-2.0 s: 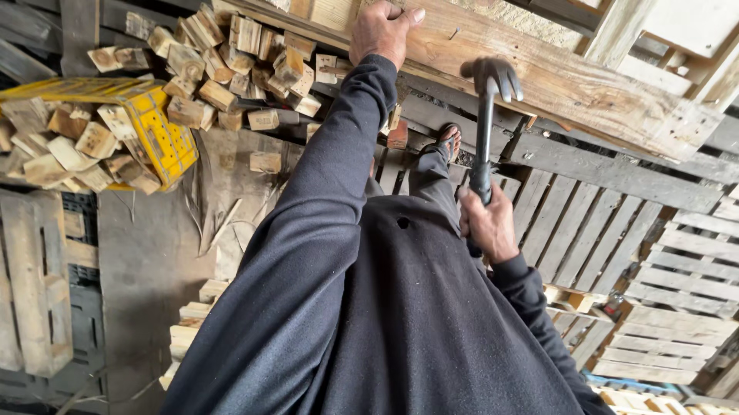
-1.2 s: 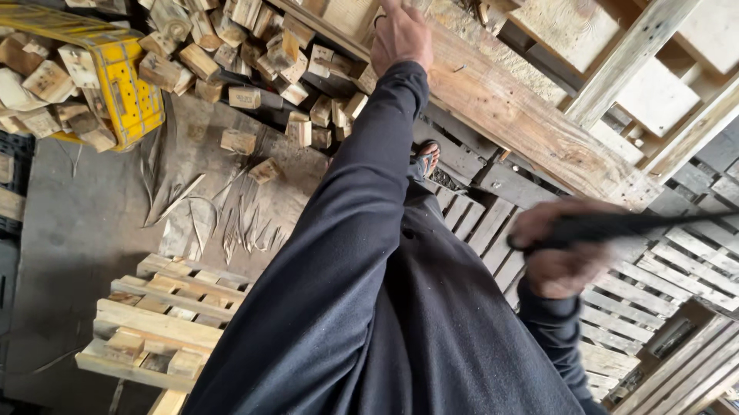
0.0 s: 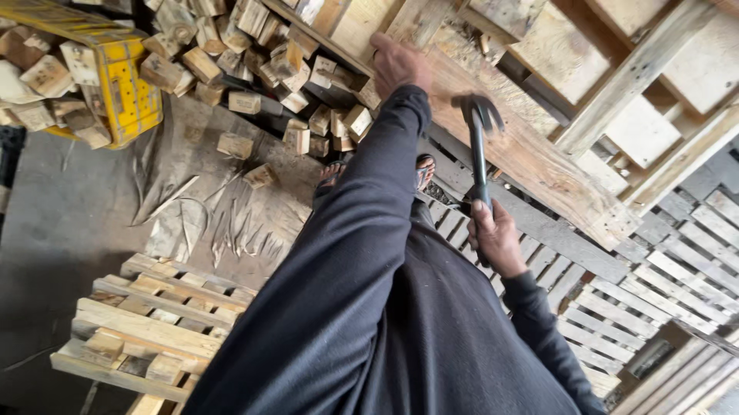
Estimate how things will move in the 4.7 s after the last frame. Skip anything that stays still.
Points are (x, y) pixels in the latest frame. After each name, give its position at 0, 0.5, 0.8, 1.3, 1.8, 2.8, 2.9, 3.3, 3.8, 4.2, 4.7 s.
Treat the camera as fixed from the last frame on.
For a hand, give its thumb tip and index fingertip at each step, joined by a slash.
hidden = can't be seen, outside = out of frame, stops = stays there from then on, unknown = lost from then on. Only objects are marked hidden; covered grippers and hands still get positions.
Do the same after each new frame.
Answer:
claw hammer with black grip: (478, 161) (494, 164) (575, 209) (489, 197) (503, 189) (500, 195) (500, 196) (501, 195) (498, 186) (506, 197) (508, 205)
bunch of steel nails: hidden hidden hidden hidden (439, 139) (450, 197) (451, 199) (466, 192) hidden hidden hidden
single steel nail: hidden hidden hidden hidden hidden hidden hidden hidden (479, 146) (470, 116) (467, 116)
left hand: (402, 40)/(389, 46) (413, 32)/(404, 36) (417, 56)/(406, 60) (393, 73)/(400, 62) (437, 110)/(449, 107) (452, 177)/(462, 170) (454, 178)/(465, 169) (474, 175)/(471, 175) (484, 131)/(476, 139) (474, 125)/(476, 123) (472, 119)/(475, 113)
right hand: (494, 193)/(484, 198) (497, 204)/(501, 200) (519, 234)/(520, 225) (481, 234)/(479, 239) (496, 225)/(488, 228) (489, 221)/(479, 230) (489, 220)/(478, 228) (489, 220)/(478, 229) (486, 218)/(479, 226) (492, 231)/(487, 232) (493, 233)/(488, 236)

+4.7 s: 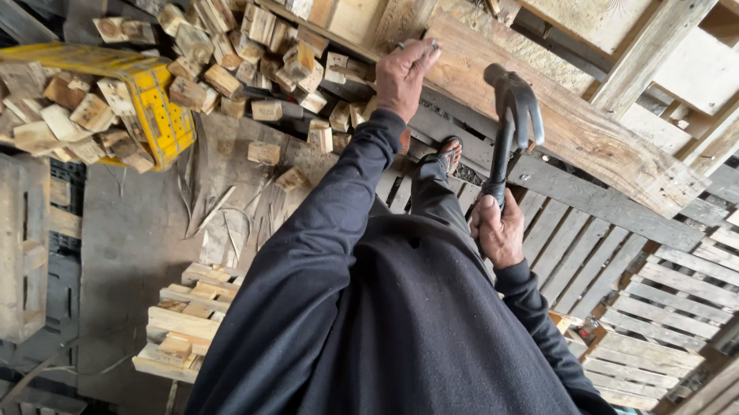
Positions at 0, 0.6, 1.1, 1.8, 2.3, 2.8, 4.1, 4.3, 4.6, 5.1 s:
claw hammer with black grip: (501, 152) (496, 121) (504, 112) (553, 67) (533, 21) (503, 7) (506, 136) (512, 133) (510, 127) (527, 104)
single steel nail: (435, 45) (450, 39) (451, 40) (451, 40) (451, 40) (449, 41) hidden hidden hidden hidden
left hand: (437, 45)/(440, 36) (445, 42)/(447, 27) (388, 16)/(389, 18) (391, 26)/(393, 27) (387, 35)/(387, 33) (379, 26)/(379, 17) (436, 32)/(426, 18) (443, 32)/(441, 27) (446, 34)/(444, 25) (451, 38)/(448, 27)
right hand: (485, 191)/(482, 196) (480, 170)/(480, 170) (497, 163)/(493, 167) (541, 137)/(533, 143) (569, 73)/(585, 42) (559, 38)/(567, 0) (507, 173)/(499, 183) (508, 170)/(500, 181) (508, 166)/(502, 177) (518, 155)/(511, 156)

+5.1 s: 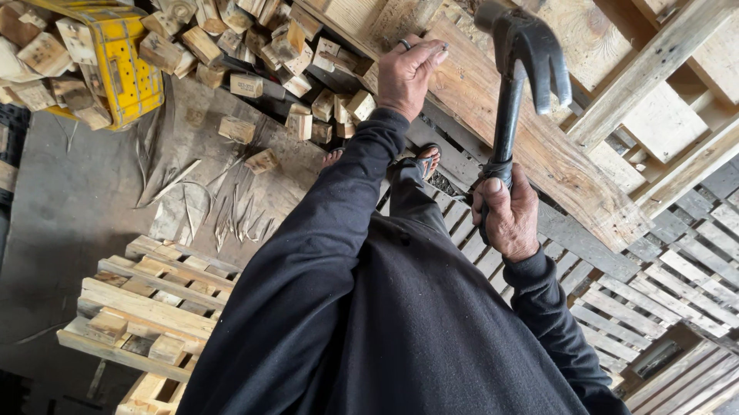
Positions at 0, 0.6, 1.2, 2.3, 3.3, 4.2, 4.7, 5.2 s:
claw hammer with black grip: (506, 129) (480, 116) (545, 93) outside (471, 122) (654, 102) (669, 112) (669, 112)
chunky pale wooden block: outside outside outside outside outside outside outside (552, 38)
left hand: (444, 52)/(443, 40) (442, 49)/(445, 39) (378, 34)/(379, 30) (374, 41)/(372, 40) (368, 38)/(364, 36) (442, 33)/(425, 10) (438, 10)/(429, 4) (505, 49)/outside
right hand: (491, 176)/(484, 175) (489, 172)/(484, 179) (549, 162)/(534, 168) outside/(727, 187) (481, 167)/(480, 168) (611, 156)/(633, 147) (526, 77)/(564, 39) (543, 87)/(587, 40)

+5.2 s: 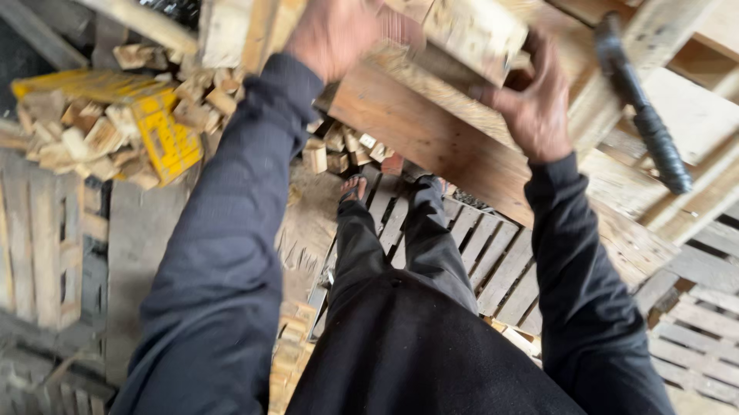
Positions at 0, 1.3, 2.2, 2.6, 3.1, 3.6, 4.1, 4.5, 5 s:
claw hammer with black grip: (635, 101) (639, 97) (494, 159) (484, 151) (474, 163) (562, 244) (483, 167) (635, 92) (609, 104)
chunky pale wooden block: (468, 40) hidden (400, 89) (405, 89) (400, 87) (425, 69) (420, 64) (394, 62) (421, 93)
left hand: (413, 66)/(378, 3) (374, 22)/outside (395, 135)/(346, 74) (396, 136)/(350, 72) (401, 133)/(348, 69) (426, 110)/(370, 54) (424, 110)/(367, 51) (396, 101)/(345, 40) (362, 100)/(409, 120)
right hand: (474, 94)/(520, 30) (569, 179)/(579, 168) (490, 227)/(496, 222) (489, 217)/(490, 222) (458, 218)/(463, 209) (485, 311)/(476, 266) (476, 204)/(465, 216) (608, 151)/(637, 156) (566, 150)/(554, 138)

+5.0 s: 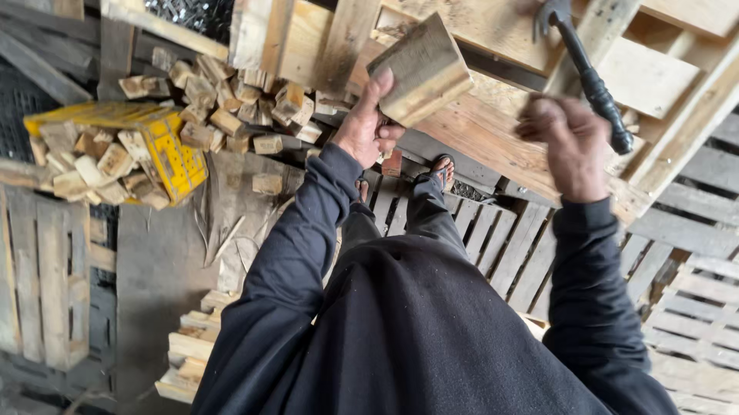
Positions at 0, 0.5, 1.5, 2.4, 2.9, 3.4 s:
long reddish wooden plank: (491, 133) (491, 133) (508, 118) (498, 151) (495, 147) (482, 154)
chunky pale wooden block: (420, 71) (459, 185) (461, 157) hidden hidden hidden
left hand: (375, 77)/(410, 101) (437, 209)/(438, 152) (446, 125)/(483, 66) (442, 154)/(468, 98) (443, 157)/(477, 97) (416, 163)/(454, 103)
right hand: (544, 108)/(533, 101) (473, 217)/(508, 169) (467, 184)/(493, 155) (474, 158)/(494, 143) (552, 205)/(555, 194) (564, 215)/(548, 184)

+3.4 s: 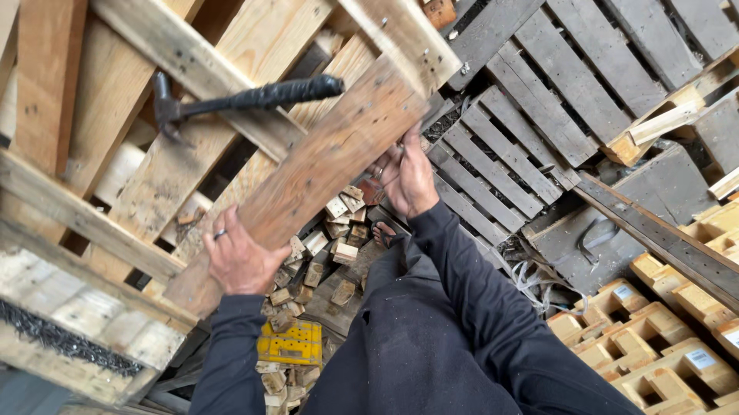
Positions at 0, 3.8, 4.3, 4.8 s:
long reddish wooden plank: (312, 179) (240, 286) stops
bunch of steel nails: hidden (286, 246) (303, 253) (274, 250)
left hand: (291, 247)/(233, 206) (263, 246)/(260, 242) (294, 250)/(286, 242) (250, 254)/(263, 237)
right hand: (416, 122)/(377, 118) (326, 176)/(319, 145) (344, 205)/(327, 192) (347, 78)/(343, 64)

